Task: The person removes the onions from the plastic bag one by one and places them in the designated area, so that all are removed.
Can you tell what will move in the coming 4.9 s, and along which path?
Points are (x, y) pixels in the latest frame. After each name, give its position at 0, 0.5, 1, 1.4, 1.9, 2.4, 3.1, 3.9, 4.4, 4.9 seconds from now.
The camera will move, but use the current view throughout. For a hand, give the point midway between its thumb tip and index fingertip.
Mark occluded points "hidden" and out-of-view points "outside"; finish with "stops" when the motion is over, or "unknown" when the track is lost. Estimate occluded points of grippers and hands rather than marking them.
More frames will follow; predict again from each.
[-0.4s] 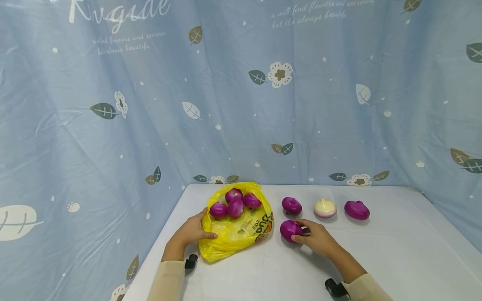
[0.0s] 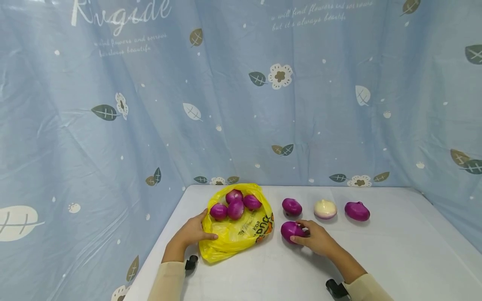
purple onion: (236, 209) (236, 209) (236, 209) (236, 209) (236, 209) (236, 209) (236, 209) (235, 209) (235, 216) (237, 220)
right hand: (294, 232) (293, 234) (292, 234) (290, 233) (284, 226) (269, 218) (241, 215) (231, 210) (229, 216) (233, 221)

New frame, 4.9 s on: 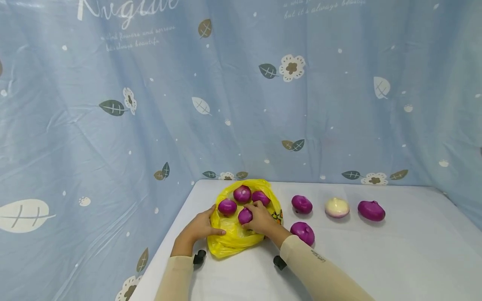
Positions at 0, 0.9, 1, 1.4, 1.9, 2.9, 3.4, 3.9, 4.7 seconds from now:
purple onion: (246, 217) (260, 218) (263, 218) (278, 215) (302, 218) (339, 231) (343, 236) stops
right hand: (242, 217) (255, 216) (259, 217) (275, 215) (300, 216) (341, 231) (344, 237) stops

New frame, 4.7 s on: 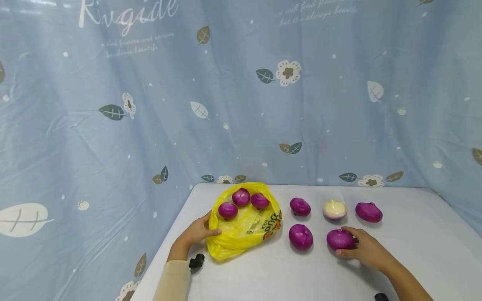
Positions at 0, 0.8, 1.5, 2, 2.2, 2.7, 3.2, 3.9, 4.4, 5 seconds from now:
purple onion: (260, 201) (260, 201) (260, 201) (259, 200) (257, 200) (254, 203) (253, 207) (257, 207) (266, 207) (278, 206)
left hand: (215, 222) (210, 215) stops
right hand: (341, 242) (330, 214) (267, 204) (255, 200) (252, 201) (252, 206) (250, 208) (255, 204) (264, 203) (277, 202)

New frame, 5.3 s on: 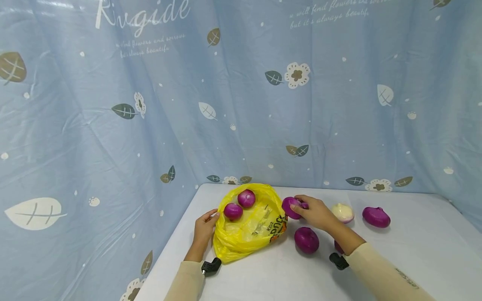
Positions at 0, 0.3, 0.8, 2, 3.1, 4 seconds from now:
purple onion: (293, 208) (302, 209) (316, 210) (358, 220) (384, 238) (390, 248)
right hand: (292, 203) (302, 204) (319, 205) (365, 216) (391, 232) (396, 243)

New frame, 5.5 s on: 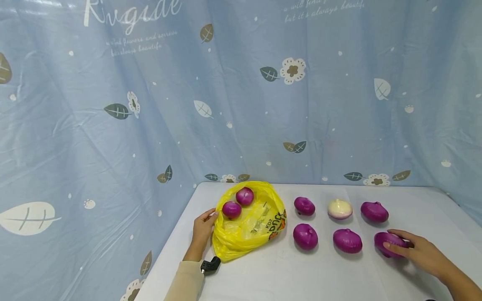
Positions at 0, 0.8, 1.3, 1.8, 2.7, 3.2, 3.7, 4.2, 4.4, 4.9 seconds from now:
right hand: (389, 240) (390, 220) (358, 210) (320, 204) (263, 205) (247, 206) (237, 206) (232, 208) stops

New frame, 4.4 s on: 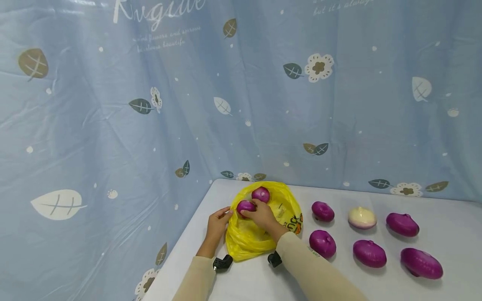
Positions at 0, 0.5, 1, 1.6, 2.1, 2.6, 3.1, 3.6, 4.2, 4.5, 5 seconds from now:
purple onion: (246, 209) (245, 211) (250, 215) (247, 215) (250, 217) (255, 217) (262, 223) (272, 228) (279, 235) (283, 239) (291, 249)
right hand: (246, 207) (246, 211) (250, 212) (246, 214) (249, 215) (254, 217) (261, 222) (271, 228) (280, 236) (283, 240) (291, 250)

